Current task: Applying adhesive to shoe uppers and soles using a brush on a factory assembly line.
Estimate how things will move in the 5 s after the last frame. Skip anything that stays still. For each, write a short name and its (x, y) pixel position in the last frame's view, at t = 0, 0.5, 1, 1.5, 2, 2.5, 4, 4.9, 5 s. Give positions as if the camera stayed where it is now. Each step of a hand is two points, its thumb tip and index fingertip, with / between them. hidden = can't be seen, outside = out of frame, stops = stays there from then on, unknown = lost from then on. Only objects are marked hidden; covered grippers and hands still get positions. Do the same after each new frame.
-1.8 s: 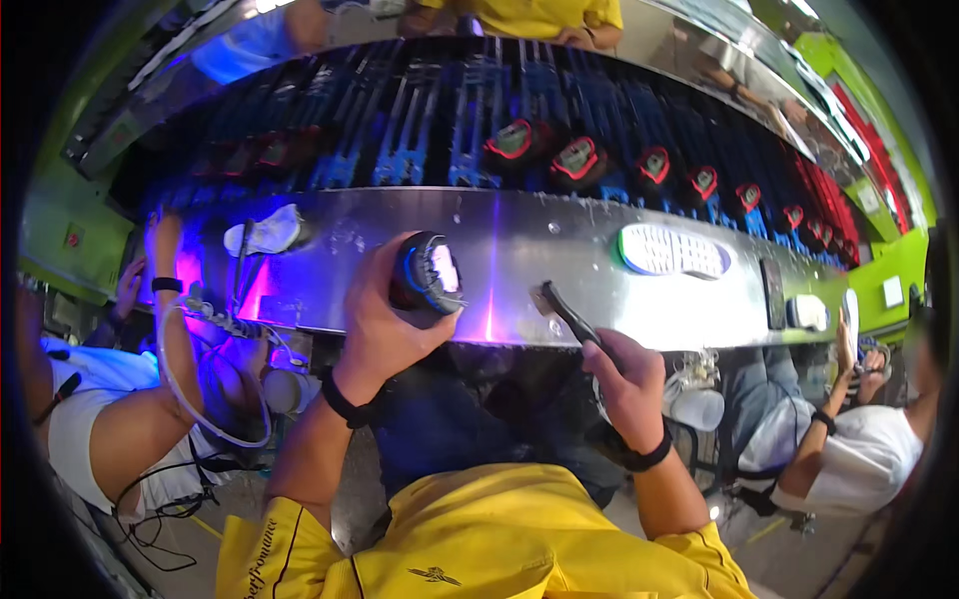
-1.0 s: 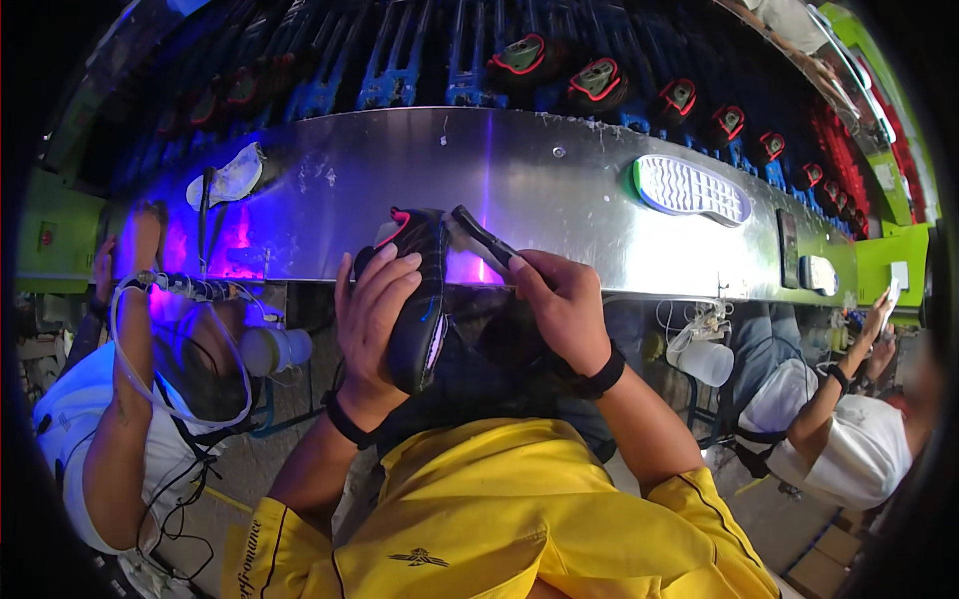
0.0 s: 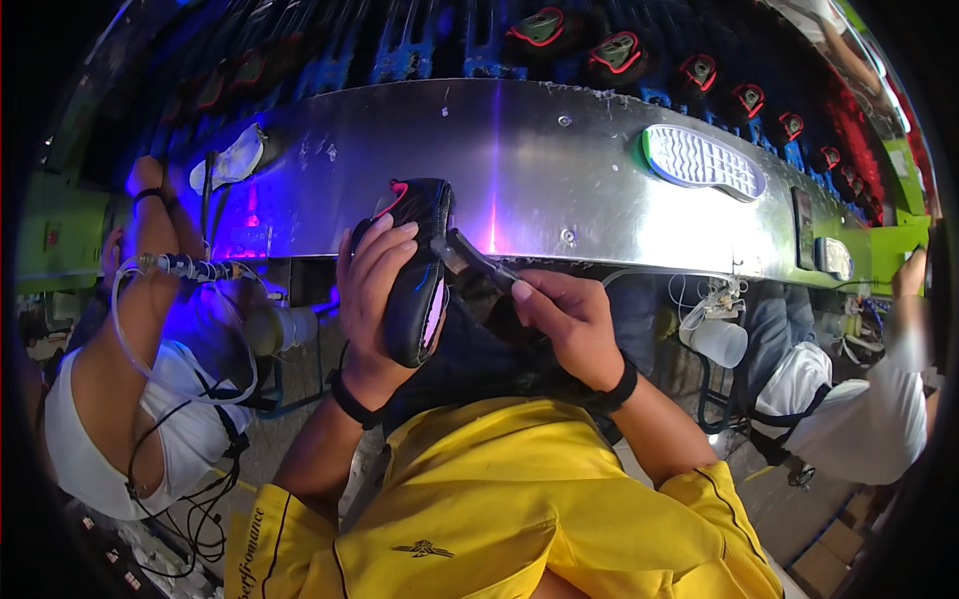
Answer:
black adhesive brush: (479, 262) (514, 294) (563, 240) (516, 172) (502, 193) (520, 186) (553, 265) (580, 270) (596, 254)
black shoe upper with red trim: (415, 273) (433, 256) (481, 206) (439, 156) (420, 131) (433, 200) (459, 232) (459, 214) (467, 219)
left hand: (431, 283)/(406, 244) (449, 271)/(430, 203) (459, 234)/(463, 148) (432, 197)/(429, 121) (416, 187)/(409, 105) (430, 227)/(389, 130) (448, 254)/(432, 162) (437, 193)/(435, 143) (432, 179)/(447, 158)
right hand: (512, 291)/(505, 290) (537, 326)/(532, 310) (607, 279)/(607, 249) (549, 204)/(546, 179) (526, 218)/(526, 204) (548, 224)/(534, 218) (591, 297)/(588, 274) (629, 304)/(628, 276) (646, 285)/(644, 257)

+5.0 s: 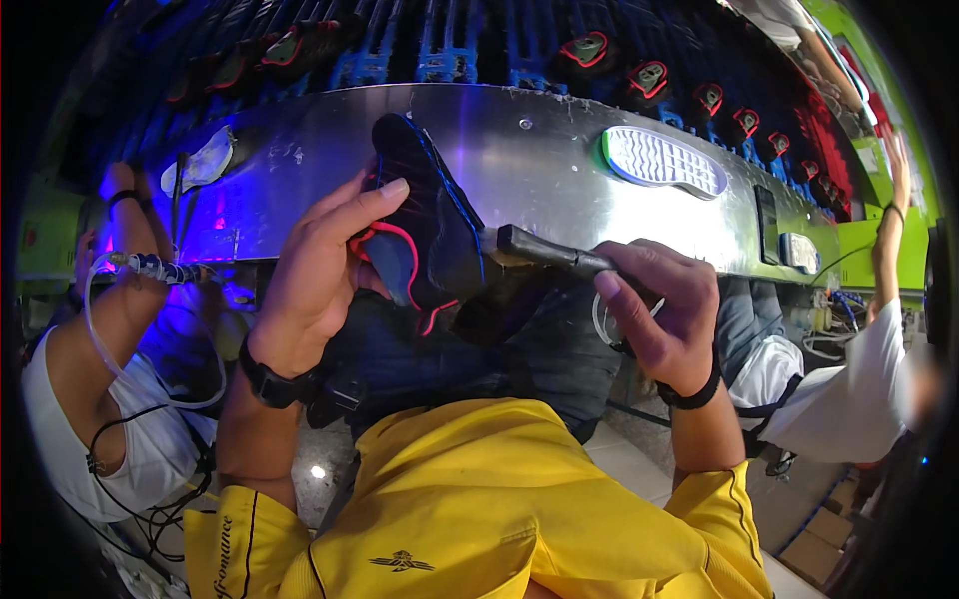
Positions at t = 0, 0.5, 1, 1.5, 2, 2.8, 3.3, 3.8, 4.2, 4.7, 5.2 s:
black adhesive brush: (550, 253) (573, 199) (583, 197) (584, 222) (591, 224) (560, 222) (632, 208) (651, 225) (654, 234) (656, 207) (650, 180)
black shoe upper with red trim: (424, 222) (459, 228) (455, 236) (461, 240) (473, 247) (470, 255) (442, 128) (474, 25) (481, 25) (483, 37) (483, 37)
left hand: (389, 182)/(406, 162) (399, 202)/(446, 216) (421, 231)/(474, 262) (434, 245)/(488, 280) (447, 250)/(501, 290) (413, 244)/(468, 218) (427, 132)/(430, 71) (472, 36)/(481, 0) (480, 40)/(494, 18) (377, 37)/(377, 40) (343, 224)/(324, 181)
right hand: (600, 282)/(598, 255) (640, 223)/(641, 188) (634, 218)/(633, 185) (620, 237)/(615, 213) (624, 243)/(622, 215) (586, 244)/(586, 236) (655, 231)/(623, 233) (670, 251)/(644, 252) (670, 261)/(646, 266) (656, 246)/(645, 234) (648, 216)/(636, 201)

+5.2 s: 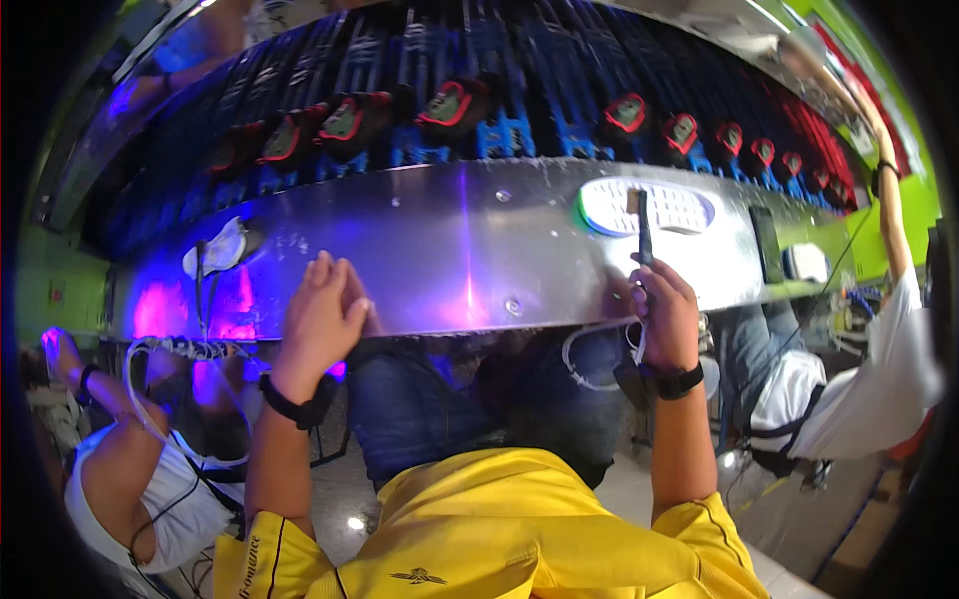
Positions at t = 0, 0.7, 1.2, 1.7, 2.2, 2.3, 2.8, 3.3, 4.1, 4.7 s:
black adhesive brush: (643, 234) (637, 225) (639, 241) (628, 233) (651, 238) (636, 257) (522, 298) (485, 292) (479, 341) (483, 372)
black shoe upper with red trim: (291, 135) (291, 135) (311, 119) (300, 112) (302, 231) (320, 250) (413, 342) (412, 364) stops
left hand: (355, 302)/(334, 261) (364, 292)/(339, 257) (342, 109)/(320, 96) (304, 122)/(294, 105) (273, 230)/(275, 194) (371, 285)/(325, 221) (431, 346)/(403, 296) (431, 382)/(418, 355) (431, 376)/(409, 359) (432, 371)/(408, 349)
right hand: (643, 271)/(631, 256) (640, 261)/(627, 251) (639, 284)/(633, 272) (628, 269)/(622, 259) (650, 281)/(638, 269) (640, 303)/(627, 288) (547, 328)/(543, 321) (509, 315)/(510, 310) (504, 363)/(497, 360) (509, 393)/(500, 395)

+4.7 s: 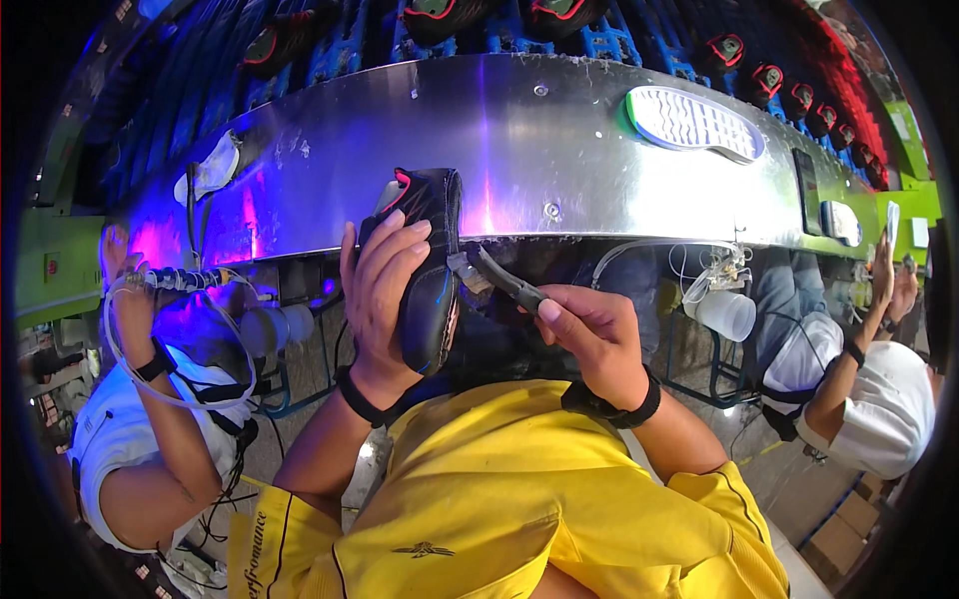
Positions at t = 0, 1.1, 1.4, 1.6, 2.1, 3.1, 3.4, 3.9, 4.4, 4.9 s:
black adhesive brush: (506, 282) (580, 221) (553, 165) (525, 156) (508, 184) (565, 184) (549, 227) (574, 246) (609, 184) (615, 170)
black shoe upper with red trim: (423, 270) (485, 179) (450, 128) (429, 114) (398, 94) (454, 235) (434, 214) (429, 193) (489, 213) (494, 218)
left hand: (447, 281)/(420, 247) (467, 220)/(461, 127) (453, 185)/(444, 105) (443, 179)/(431, 100) (417, 179)/(384, 82) (468, 282)/(433, 146) (435, 240)/(425, 137) (402, 174)/(420, 132) (409, 183)/(462, 190) (446, 225)/(506, 253)
right hand: (537, 306)/(526, 309) (631, 263)/(629, 227) (593, 199)/(586, 169) (557, 187)/(549, 162) (534, 210)/(534, 197) (605, 223)/(606, 204) (596, 260)/(594, 237) (628, 275)/(624, 252) (686, 216)/(683, 171) (675, 195)/(668, 151)

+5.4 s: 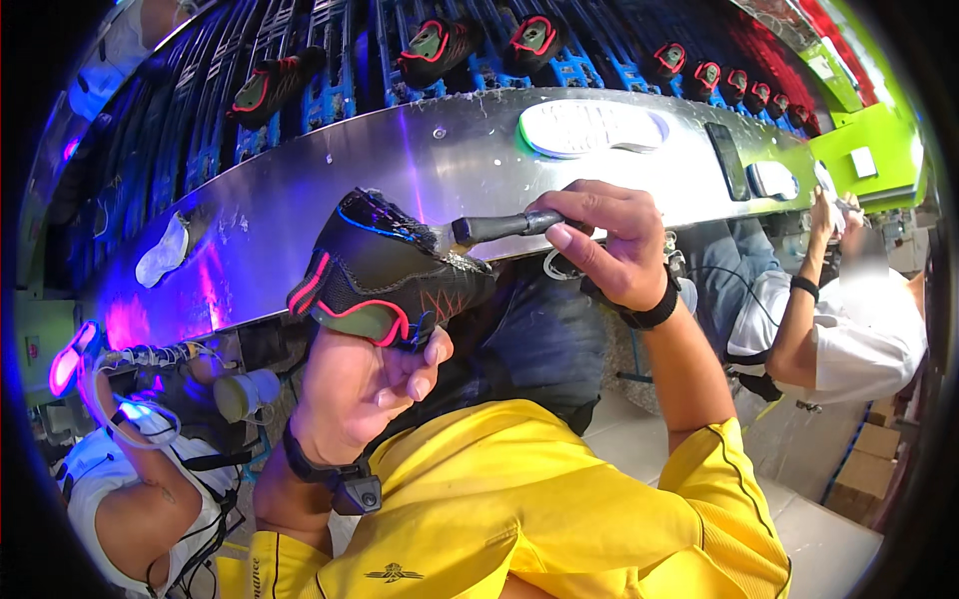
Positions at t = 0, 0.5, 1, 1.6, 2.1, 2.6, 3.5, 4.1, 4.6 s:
black adhesive brush: (506, 226) (497, 219) (516, 240) (472, 264) (586, 207) (595, 179) (593, 144) (576, 157) (576, 157)
black shoe upper with red trim: (385, 270) (394, 275) (393, 275) (404, 250) (361, 38) (401, 42) stops
left hand: (370, 280)/(427, 307) (369, 278)/(434, 299) (367, 280)/(434, 302) (348, 256)/(394, 215) (378, 64)/(370, 23) (336, 132)/(316, 63) (304, 325)/(265, 271) (331, 367)/(344, 276) (385, 519)/(417, 363)
right hand: (550, 234)/(538, 206) (551, 236)/(543, 201) (558, 251)/(553, 225) (526, 273)/(527, 253) (590, 250)/(592, 227) (590, 223)/(589, 208) (583, 179)/(598, 173) (395, 427)/(425, 257) outside/(363, 255)

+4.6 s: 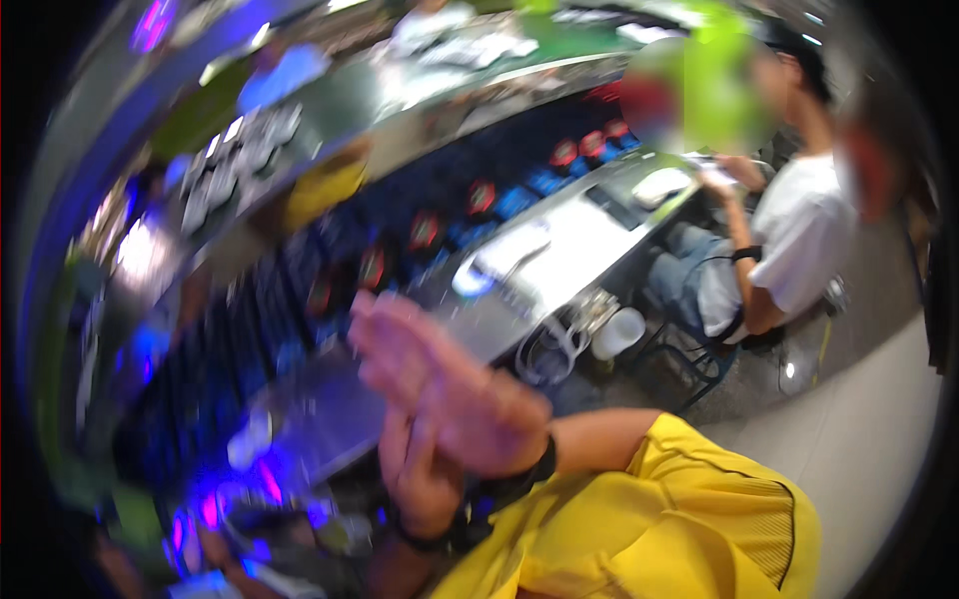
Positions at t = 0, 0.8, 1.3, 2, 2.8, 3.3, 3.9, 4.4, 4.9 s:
left hand: (416, 433)/(413, 368) (472, 357)/(478, 355) (484, 387)/(484, 357) (454, 394)/(447, 396) (396, 434)/(398, 428) (363, 441)/(332, 421) (356, 416)/(326, 398) (315, 421)/(317, 410) (309, 424)/(308, 413)
right hand: (516, 391)/(376, 307) (589, 286)/(435, 265) (577, 259)/(435, 252) (496, 467)/(419, 309) (468, 335)/(451, 278) (413, 415)/(396, 367) (460, 380)/(454, 334) (387, 444)/(369, 403) (363, 454)/(349, 402)

